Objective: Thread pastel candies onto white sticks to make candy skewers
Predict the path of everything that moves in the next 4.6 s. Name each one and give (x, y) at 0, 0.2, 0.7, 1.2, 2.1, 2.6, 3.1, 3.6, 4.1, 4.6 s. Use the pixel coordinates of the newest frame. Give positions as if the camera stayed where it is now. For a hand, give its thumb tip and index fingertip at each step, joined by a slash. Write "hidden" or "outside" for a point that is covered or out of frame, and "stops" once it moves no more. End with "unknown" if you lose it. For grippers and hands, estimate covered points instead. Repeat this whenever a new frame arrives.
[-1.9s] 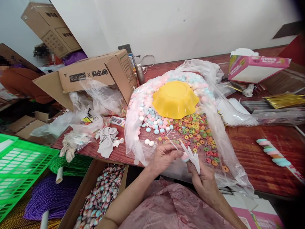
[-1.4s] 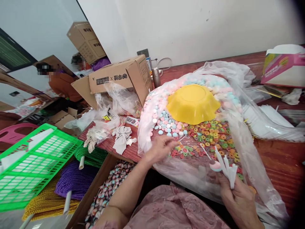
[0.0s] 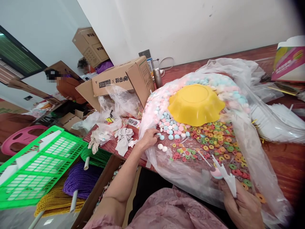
bunch of white sticks: (229, 179) (228, 180) (226, 180) (212, 182) (208, 181) (205, 180) (206, 176) (230, 171) (257, 181) (251, 180)
white stick with pastel candies: (217, 174) (217, 175) (215, 175) (205, 175) (200, 173) (198, 173) (198, 170) (218, 168) (235, 173) (233, 172)
pink and blue candy: hidden hidden hidden (176, 145) (181, 152) (183, 153) (183, 151) (210, 157) (228, 160) (225, 160)
left hand: (157, 135)/(161, 136) (155, 132)/(160, 132) (157, 125)/(162, 125) (177, 146)/(177, 139) (183, 157)/(182, 150) (182, 155)/(186, 152) (186, 155)/(188, 147) (188, 162)/(188, 150) (172, 143)/(176, 145) (169, 146)/(174, 148)
right hand: (223, 185)/(216, 178) (223, 185)/(217, 177) (221, 184)/(215, 179) (217, 190)/(208, 176) (218, 193)/(206, 182) (214, 191)/(202, 177) (209, 185)/(199, 174) (223, 180)/(220, 179) (235, 182)/(235, 190) (234, 182)/(232, 184)

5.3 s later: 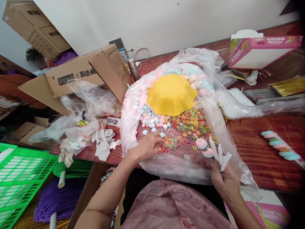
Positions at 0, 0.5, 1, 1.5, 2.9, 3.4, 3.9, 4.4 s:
bunch of white sticks: (221, 157) (219, 158) (214, 160) (196, 164) (218, 158) (219, 159) (218, 161) hidden
white stick with pastel candies: (208, 153) (207, 154) (204, 155) (189, 157) (208, 155) (208, 156) (208, 157) hidden
pink and blue candy: (201, 144) (201, 145) (197, 147) (182, 149) (201, 147) (201, 148) (201, 149) hidden
green candy ring: hidden hidden (170, 141) (171, 142) (197, 144) (197, 144) (197, 146) hidden
left hand: (157, 143)/(165, 146) (168, 145)/(168, 146) (170, 143)/(170, 142) (170, 141)/(168, 138) (150, 151)/(151, 151) (143, 144)/(144, 143) (146, 146)/(150, 146) (144, 138)/(146, 137)
right hand: (210, 160)/(209, 164) (209, 161)/(207, 161) (211, 165)/(203, 157) (204, 169)/(191, 158) (211, 162)/(209, 162) (211, 164)/(207, 159) (211, 163)/(206, 159) unknown

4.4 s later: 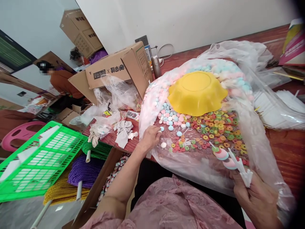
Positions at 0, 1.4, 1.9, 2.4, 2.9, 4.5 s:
bunch of white sticks: hidden (237, 174) (237, 174) (215, 173) (205, 171) (212, 165)
white stick with pastel candies: hidden (227, 164) (227, 163) (204, 163) (195, 161) (211, 151)
pink and blue candy: hidden (218, 155) (218, 155) (196, 154) (190, 155) (206, 145)
green candy ring: hidden (212, 151) (212, 151) (190, 150) (187, 150) hidden
white round candy: (163, 145) hidden hidden (170, 137) (177, 143) (200, 140)
left hand: (160, 134)/(163, 133) (160, 133)/(162, 132) (161, 135)/(163, 130) (172, 138)/(170, 130) (180, 147)/(179, 138) (192, 141)/(192, 136)

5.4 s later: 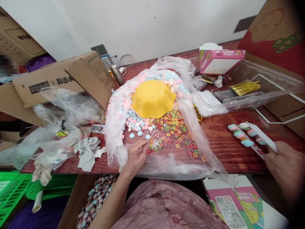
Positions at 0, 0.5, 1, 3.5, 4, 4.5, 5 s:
bunch of white sticks: (264, 138) (197, 151) (197, 151) (194, 154) (173, 153) stops
white stick with pastel candies: (247, 135) (238, 136) stops
light blue round candy: hidden hidden hidden (136, 144) (143, 147) (147, 148) (150, 147)
left hand: (147, 143)/(149, 141) (142, 137)/(144, 137) (140, 137)/(142, 135) (136, 146)/(138, 143) (150, 154)/(145, 143) (153, 155)/(148, 146) (153, 149)/(153, 146)
right hand: (257, 143)/(247, 138) (182, 155)/(180, 151) (183, 154)/(181, 152) (182, 155)/(182, 159) (170, 159)/(172, 161) (174, 162)/(171, 161) (175, 162)/(171, 158)

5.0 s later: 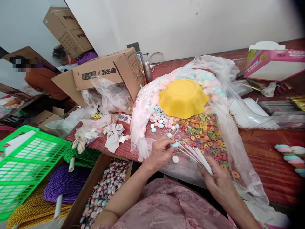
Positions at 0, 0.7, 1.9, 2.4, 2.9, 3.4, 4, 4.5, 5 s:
bunch of white sticks: (199, 158) (195, 157) (237, 167) (252, 168) hidden hidden (227, 163) (235, 165) (233, 165)
light blue round candy: (174, 144) (172, 138) (214, 158) (226, 157) hidden hidden (210, 156) (216, 157) (215, 157)
left hand: (178, 147)/(178, 145) (175, 143)/(174, 133) (168, 140)/(169, 134) (167, 132)/(167, 133) (172, 135)/(172, 133) (182, 136)/(181, 138) (183, 137)/(186, 139) (181, 132)/(183, 136) unknown
right hand: (200, 166)/(195, 161) (190, 164)/(191, 172) (217, 166)/(216, 173) (222, 165)/(224, 174) unknown

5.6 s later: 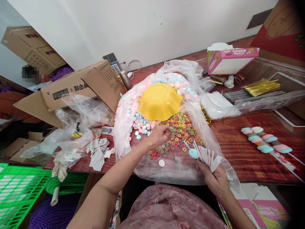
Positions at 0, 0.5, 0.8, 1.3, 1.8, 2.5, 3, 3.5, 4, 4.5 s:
bunch of white sticks: (209, 158) (208, 158) (202, 157) (186, 165) (187, 161) (195, 164) (202, 163) (201, 161) (195, 160) (186, 162)
light blue round candy: (194, 153) (195, 154) (190, 153) (178, 157) (175, 157) (182, 161) (189, 159) (189, 159) (184, 158) (179, 158)
red candy ring: hidden hidden (173, 137) (162, 149) (162, 149) (180, 160) (187, 157) (187, 156) (181, 155) (176, 156)
blue and white candy: hidden hidden hidden hidden hidden hidden hidden (142, 135) (151, 139) (161, 143)
left hand: (167, 134)/(171, 135) (168, 137)/(172, 139) (176, 140)/(176, 135) (162, 149)/(159, 146) (161, 148)/(156, 136) (163, 151)/(168, 149) (138, 135)/(140, 135) (139, 137)/(142, 138) (154, 141)/(153, 136) (164, 146)/(161, 141)
right hand: (198, 162)/(197, 167) (198, 163)/(198, 166) (197, 162)/(194, 164) (194, 169)/(181, 160) (181, 167)/(178, 168) (185, 168)/(183, 171) (191, 165)/(191, 170) (190, 166)/(191, 167) (187, 164)/(186, 170) (190, 168)/(179, 160)

